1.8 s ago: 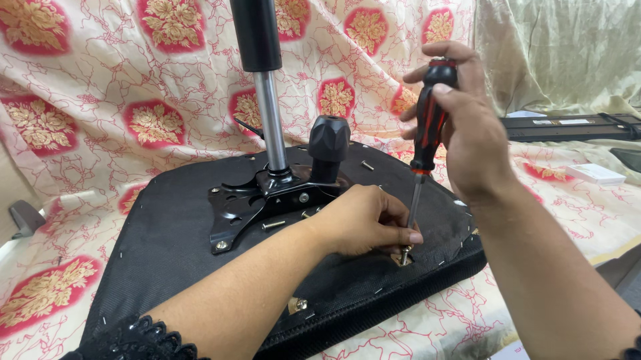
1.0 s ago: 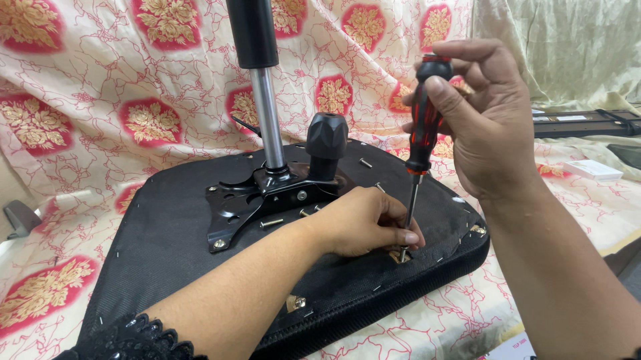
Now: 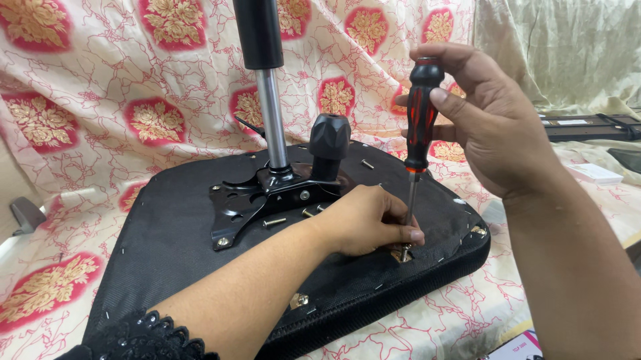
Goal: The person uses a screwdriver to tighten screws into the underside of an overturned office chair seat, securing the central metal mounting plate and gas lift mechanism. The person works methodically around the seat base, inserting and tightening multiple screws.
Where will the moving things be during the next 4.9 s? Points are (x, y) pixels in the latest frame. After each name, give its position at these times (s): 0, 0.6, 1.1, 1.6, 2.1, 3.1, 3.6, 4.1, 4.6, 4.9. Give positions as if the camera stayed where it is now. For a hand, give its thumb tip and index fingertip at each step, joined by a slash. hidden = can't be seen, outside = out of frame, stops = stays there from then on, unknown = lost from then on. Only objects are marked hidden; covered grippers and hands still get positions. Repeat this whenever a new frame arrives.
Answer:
black and red screwdriver: (417, 152) (427, 150) (429, 152) (431, 152) (436, 152) (432, 153) (429, 152) (426, 153) (422, 156) (432, 155)
left hand: (421, 241)/(410, 239) (422, 240)/(426, 243) (420, 248)/(420, 243) (418, 243)/(430, 242) (421, 233)/(431, 243) (423, 222)/(431, 238) (419, 225)/(427, 240) (422, 224)/(427, 241) (423, 235)/(428, 246) (425, 235)/(429, 244)
right hand: (437, 100)/(427, 65) (436, 105)/(447, 53) (437, 100)/(449, 49) (425, 93)/(450, 46) (431, 95)/(456, 50) (423, 104)/(441, 54) (428, 99)/(435, 54) (444, 92)/(439, 60) (436, 99)/(438, 54) (412, 93)/(441, 53)

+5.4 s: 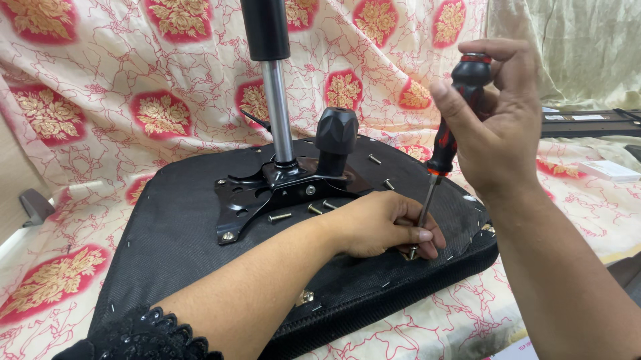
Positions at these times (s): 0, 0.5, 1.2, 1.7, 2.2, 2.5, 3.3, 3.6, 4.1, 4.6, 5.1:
black and red screwdriver: (444, 151) (440, 151) (424, 152) (426, 150) (429, 152) (440, 152) (433, 153) (438, 152) (443, 153) (452, 155) (442, 153)
left hand: (432, 236)/(437, 245) (425, 239)/(437, 244) (424, 241)/(433, 243) (427, 235)/(435, 243) (431, 230)/(434, 246) (431, 235)/(436, 248) (428, 235)/(436, 244) (427, 237)/(438, 244) (427, 237)/(437, 245) (427, 237)/(437, 244) (432, 221)/(433, 246)
right hand: (429, 86)/(461, 47) (420, 91)/(455, 39) (433, 101)/(426, 52) (439, 101)/(437, 51) (452, 97)/(441, 57) (426, 97)/(454, 51) (444, 90)/(451, 50) (442, 82)/(458, 48) (433, 91)/(474, 54) (435, 100)/(480, 50) (425, 107)/(455, 55)

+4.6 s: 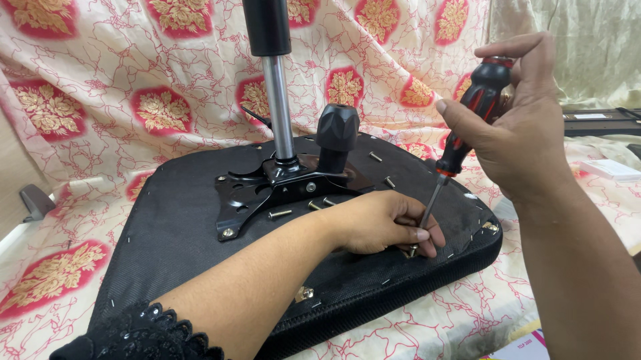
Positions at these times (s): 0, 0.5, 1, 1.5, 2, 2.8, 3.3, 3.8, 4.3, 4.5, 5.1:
black and red screwdriver: (455, 153) (445, 151) (443, 150) (436, 148) (436, 151) (444, 157) (437, 153) (440, 152) (454, 157) (443, 156) (437, 160)
left hand: (429, 236)/(439, 243) (434, 220)/(435, 244) (437, 217)/(437, 243) (431, 222)/(436, 240) (433, 221)/(427, 210) (435, 223)/(429, 213) (425, 208)/(450, 200) (435, 216)/(440, 207) (440, 211)/(432, 202) (431, 204)/(436, 204) (438, 217)/(447, 207)
right hand: (438, 98)/(485, 48) (428, 105)/(459, 53) (443, 94)/(463, 53) (461, 89)/(460, 55) (471, 83)/(458, 59) (437, 93)/(459, 58) (435, 120)/(450, 51) (471, 89)/(461, 56) (438, 100)/(487, 58) (469, 91)/(468, 58) (453, 109)/(461, 57)

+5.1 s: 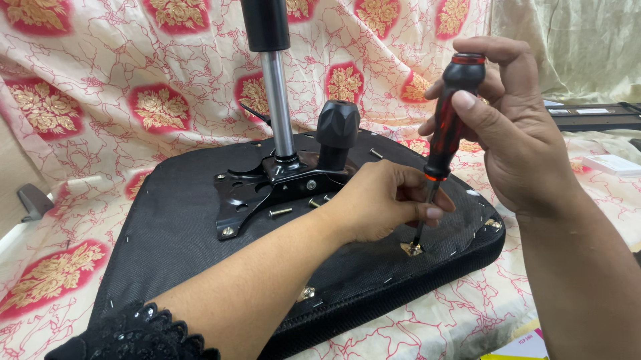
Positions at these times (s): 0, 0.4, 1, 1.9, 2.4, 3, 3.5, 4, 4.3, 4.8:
left hand: (441, 214)/(449, 204) (431, 202)/(459, 188) (440, 212)/(449, 210) (444, 214)/(439, 203) (435, 204)/(454, 203) (437, 227)/(421, 217) (434, 225)/(429, 226) (422, 224)/(429, 224) (427, 223)/(437, 224) (427, 235)/(432, 231)
right hand: (457, 103)/(466, 51) (462, 119)/(463, 50) (470, 100)/(457, 48) (450, 105)/(464, 52) (457, 96)/(463, 53) (483, 92)/(478, 60) (469, 93)/(475, 52) (449, 88)/(451, 51) (463, 99)/(453, 60) (479, 76)/(455, 54)

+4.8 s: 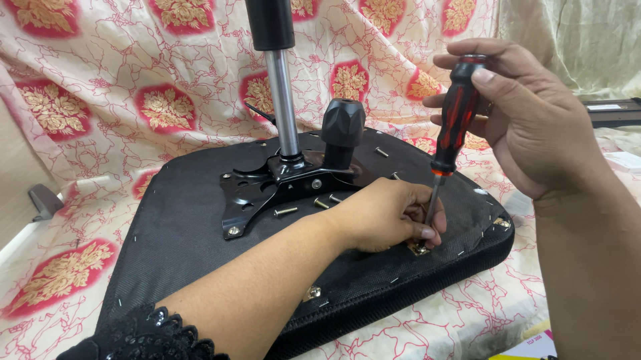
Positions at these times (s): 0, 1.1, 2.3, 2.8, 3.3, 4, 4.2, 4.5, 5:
left hand: (433, 234)/(438, 230) (444, 223)/(447, 223) (445, 214)/(444, 235) (442, 214)/(441, 230) (438, 218)/(441, 234) (438, 224)/(441, 236) (442, 231)/(440, 235) (439, 234)/(439, 233) (432, 236)/(434, 229)
right hand: (485, 72)/(460, 49) (482, 85)/(467, 54) (472, 102)/(476, 61) (463, 98)/(458, 59) (478, 99)/(468, 56) (452, 99)/(459, 56) (448, 88)/(468, 56) (456, 93)/(456, 49) (464, 101)/(453, 48)

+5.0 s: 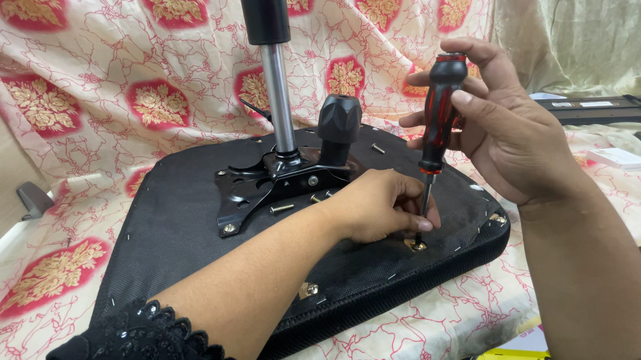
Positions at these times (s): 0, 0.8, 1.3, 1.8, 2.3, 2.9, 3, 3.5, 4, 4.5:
black and red screwdriver: (433, 150) (440, 153) (438, 151) (446, 157) (444, 152) (461, 159) (455, 156) (442, 152) (452, 156) (456, 154)
left hand: (429, 230)/(431, 224) (435, 223)/(436, 222) (439, 210)/(425, 220) (444, 218)/(421, 217) (433, 206)/(430, 210) (446, 224)/(437, 211) (439, 221)/(432, 212) (433, 211)/(448, 208) (436, 218)/(445, 221) (436, 214)/(451, 222)
right hand: (461, 95)/(450, 42) (468, 97)/(465, 52) (464, 90)/(458, 49) (473, 85)/(461, 57) (455, 83)/(468, 53) (468, 90)/(508, 63) (496, 90)/(494, 68) (428, 130)/(464, 59) (482, 105)/(480, 52) (476, 141)/(482, 53)

